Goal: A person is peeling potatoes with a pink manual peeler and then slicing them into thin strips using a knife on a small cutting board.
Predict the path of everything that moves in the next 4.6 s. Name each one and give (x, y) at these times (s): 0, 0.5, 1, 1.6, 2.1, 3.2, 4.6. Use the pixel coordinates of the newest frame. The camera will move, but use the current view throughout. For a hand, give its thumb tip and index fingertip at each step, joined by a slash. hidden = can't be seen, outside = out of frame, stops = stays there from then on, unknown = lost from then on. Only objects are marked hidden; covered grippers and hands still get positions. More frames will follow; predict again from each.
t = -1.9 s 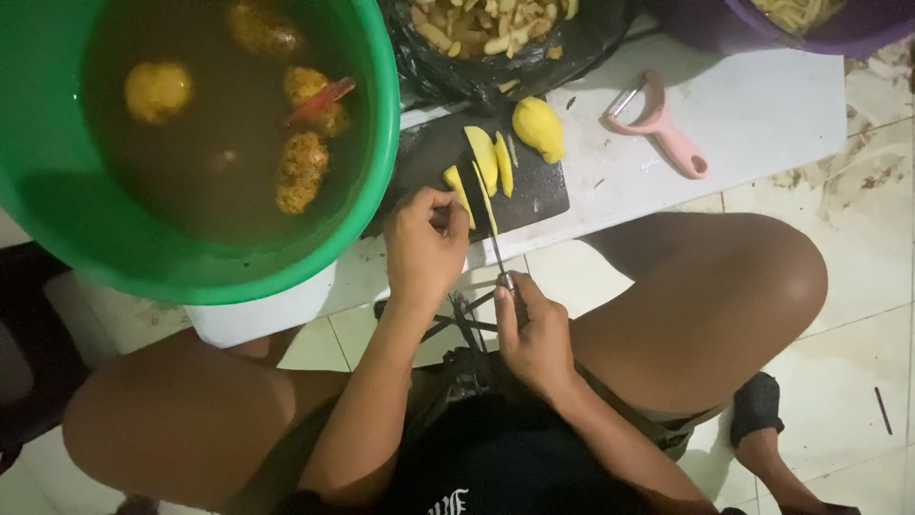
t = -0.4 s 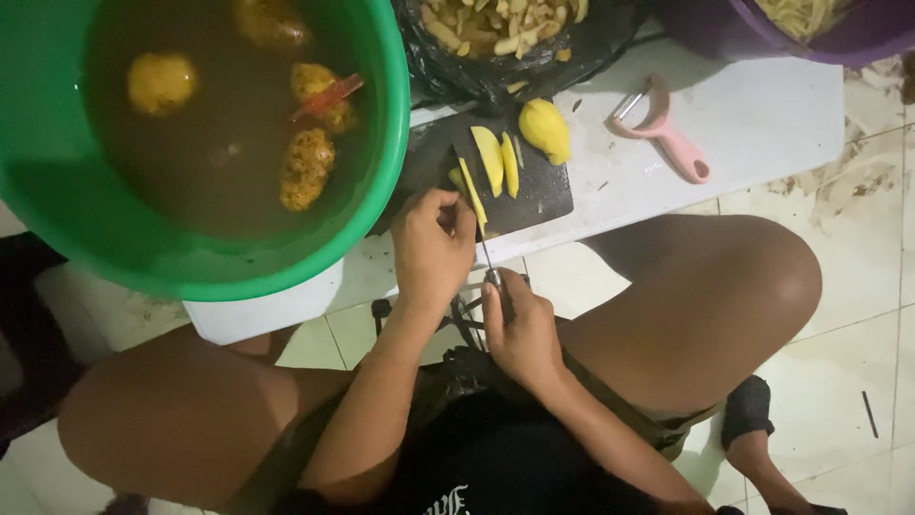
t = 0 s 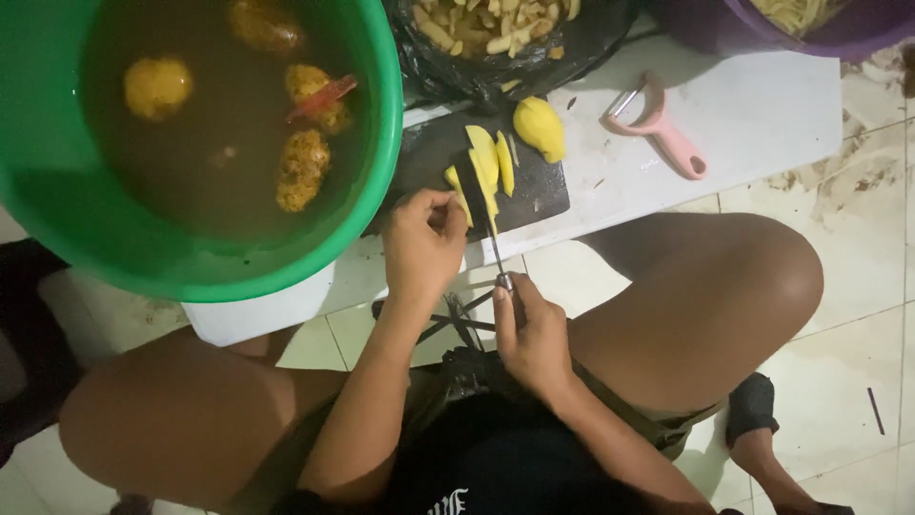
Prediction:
kitchen knife: (492, 237) (481, 243) (478, 244) (471, 227) (490, 244) (478, 246) (486, 252)
small peeled potato piece: (457, 190) (458, 189) (459, 189) (457, 187) (454, 188) (458, 185) (454, 171)
right hand: (503, 290)/(498, 279) (494, 300)/(489, 286) (484, 299)/(485, 281) (480, 280)/(481, 266) (502, 302)/(498, 289) (484, 300)/(485, 283) (501, 309)/(498, 307)

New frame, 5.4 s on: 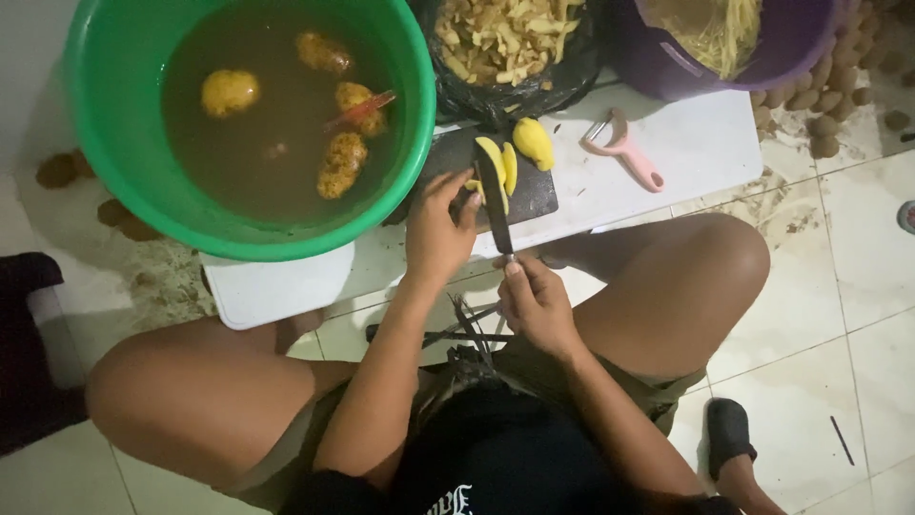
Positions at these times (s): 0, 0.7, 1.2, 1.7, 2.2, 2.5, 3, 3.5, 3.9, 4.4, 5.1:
kitchen knife: (499, 226) (549, 201) (554, 205) (561, 201) (600, 195) (603, 198) (559, 209) (479, 239) (495, 228) (496, 223) (551, 210)
small peeled potato piece: (473, 186) (471, 196) (469, 201) (470, 200) (470, 200) (470, 200) (470, 200) (470, 200) (487, 188) (498, 190) (498, 190)
large peeled potato piece: (533, 143) (533, 143) (533, 143) (533, 143) (545, 140) (544, 143) (506, 161) (450, 213) (459, 203) (466, 195) hidden
left hand: (477, 197)/(471, 171) (503, 210)/(480, 176) (486, 195)/(478, 182) (503, 194)/(490, 154) (560, 164)/(537, 122) (553, 170)/(533, 112) (517, 198)/(497, 132) (465, 241)/(439, 180) (472, 227)/(448, 168) (495, 202)/(466, 173) (491, 186)/(480, 154)
right hand: (514, 268)/(492, 267) (551, 248)/(528, 243) (555, 252)/(534, 246) (562, 246)/(539, 241) (594, 243)/(570, 233) (597, 247)/(575, 237) (564, 256)/(544, 251) (498, 278)/(493, 272) (509, 269)/(505, 260) (502, 265)/(504, 248) (546, 255)/(555, 237)

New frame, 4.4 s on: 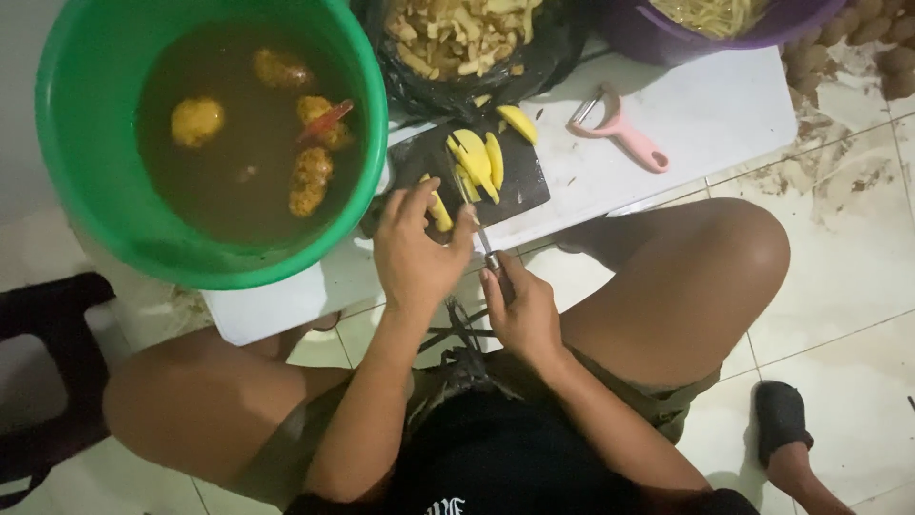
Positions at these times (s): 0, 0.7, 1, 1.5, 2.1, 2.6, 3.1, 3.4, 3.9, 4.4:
kitchen knife: (479, 229) (535, 212) (544, 214) (543, 218) (473, 250) stops
large peeled potato piece: (437, 207) hidden hidden hidden (443, 208) (449, 199) stops
left hand: (469, 212)/(436, 184) (464, 195)/(449, 161) (479, 174)/(473, 154) (492, 179)/(477, 147) (439, 213)/(432, 196) (449, 211)/(442, 200) (448, 208)/(442, 204) stops
right hand: (487, 274)/(491, 253) (532, 262)/(542, 240) (541, 264)/(548, 245) (543, 265)/(543, 249) (486, 289)/(488, 281) (490, 290)/(494, 282) (488, 290)/(488, 280) (488, 293)/(487, 281) (484, 291)/(485, 280) (480, 288)/(482, 278)

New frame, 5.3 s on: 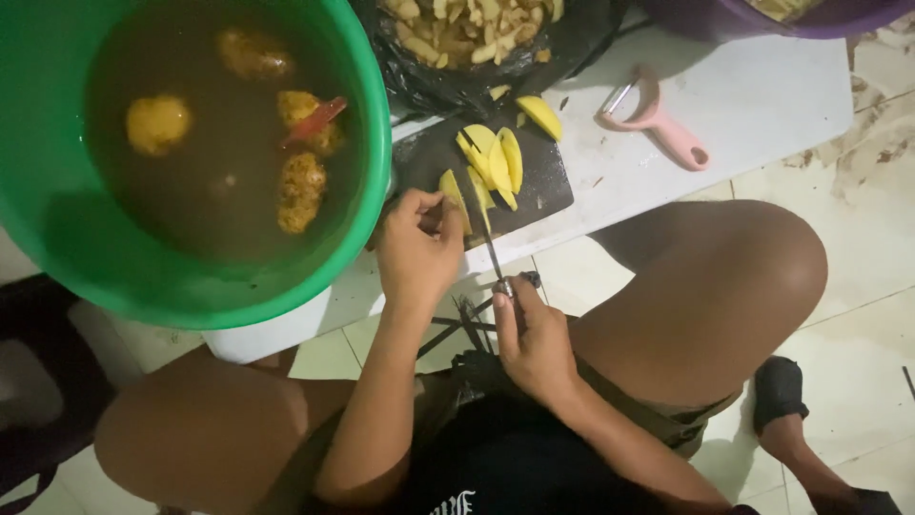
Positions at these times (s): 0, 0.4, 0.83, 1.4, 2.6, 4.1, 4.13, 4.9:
kitchen knife: (492, 252) (479, 253) (478, 259) (473, 248) (485, 245) (466, 240) (467, 243) (504, 254)
right hand: (501, 298)/(496, 286) (485, 303)/(484, 294) (482, 307)/(487, 290) (477, 284)/(478, 278) (496, 294)/(490, 284) (473, 282)/(474, 274) (475, 287)/(476, 279) (506, 298)/(509, 282)

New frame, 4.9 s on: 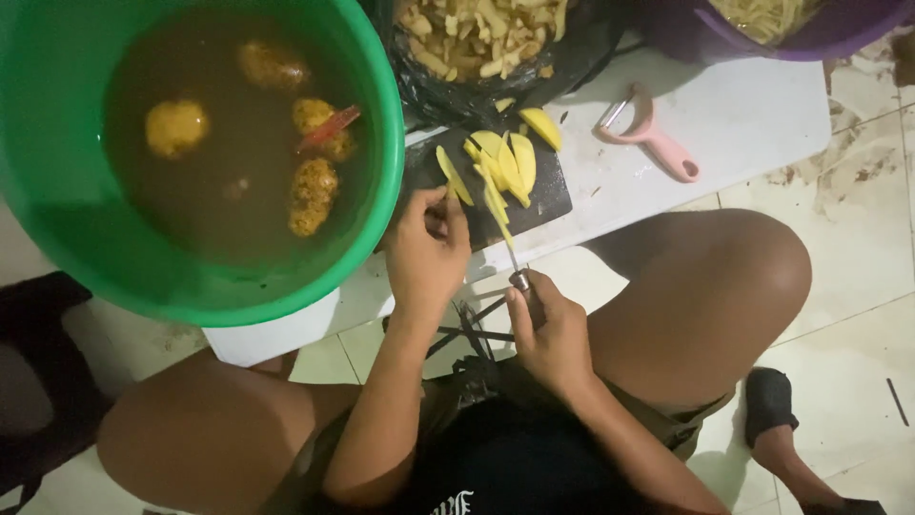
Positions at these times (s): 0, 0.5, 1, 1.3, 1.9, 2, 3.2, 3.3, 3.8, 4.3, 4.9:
kitchen knife: (510, 250) (526, 237) (515, 238) (529, 247) (643, 196) (639, 196) (657, 189) (658, 189) (652, 190) (647, 187) (636, 192)
thin potato slice: (499, 219) (592, 216) (592, 216) (592, 216) (592, 216) (592, 216) (592, 216) (592, 216) (561, 178) (529, 140) (526, 140)
thin potato slice: hidden (495, 170) (458, 167) (437, 159) (485, 142) (487, 139) (473, 107) stops
thin potato slice: (453, 175) (453, 175) (453, 175) (453, 175) (453, 175) (453, 175) (453, 175) (453, 175) (453, 175) (449, 164) (445, 152)
left hand: (453, 201)/(452, 199) (523, 214)/(493, 212) (509, 198)/(468, 189) (489, 168)/(434, 136) (508, 154)/(512, 142) (512, 147)/(519, 140) (545, 219)/(566, 183) (545, 221)/(559, 191) (555, 220)/(583, 193) (528, 155)/(518, 131) (474, 158)/(428, 119)
right hand: (511, 293)/(514, 278) (522, 277)/(535, 252) (528, 284)/(540, 256) (550, 302)/(561, 277) (637, 262)/(643, 234) (632, 262)/(639, 234) (650, 254)/(650, 226) (651, 254)/(651, 227) (646, 252)/(646, 224) (641, 252)/(638, 225) (632, 255)/(631, 229)

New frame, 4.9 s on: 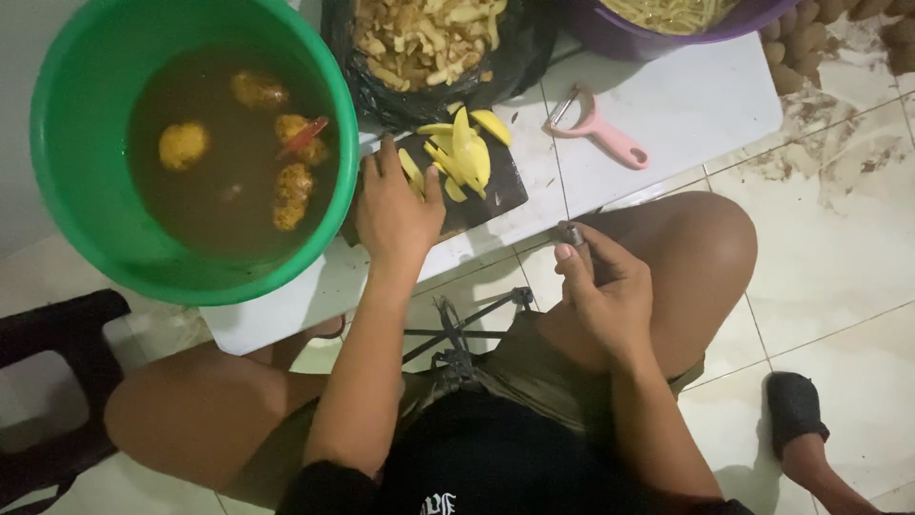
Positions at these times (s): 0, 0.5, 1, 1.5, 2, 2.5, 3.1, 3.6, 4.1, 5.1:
kitchen knife: (562, 190) (561, 192) (523, 225) (438, 259) (439, 260) (437, 260) (429, 246) (457, 254) (441, 261) (433, 251)
thin potato slice: (412, 170) (447, 153) (466, 154) stops
left hand: (430, 172)/(389, 142) (440, 156)/(430, 129) (401, 219)/(391, 198) (405, 217)/(405, 209) (409, 219)/(407, 218) (405, 222)/(410, 221) (403, 211)/(407, 216) stops
right hand: (562, 247)/(564, 225) (561, 248)/(564, 228) (534, 272)/(520, 266) (447, 295)/(454, 292) (450, 298)/(451, 291) (446, 295)/(448, 294) (439, 283)/(443, 291) (468, 298)/(466, 295) (451, 299)/(452, 294) (441, 284)/(449, 294)

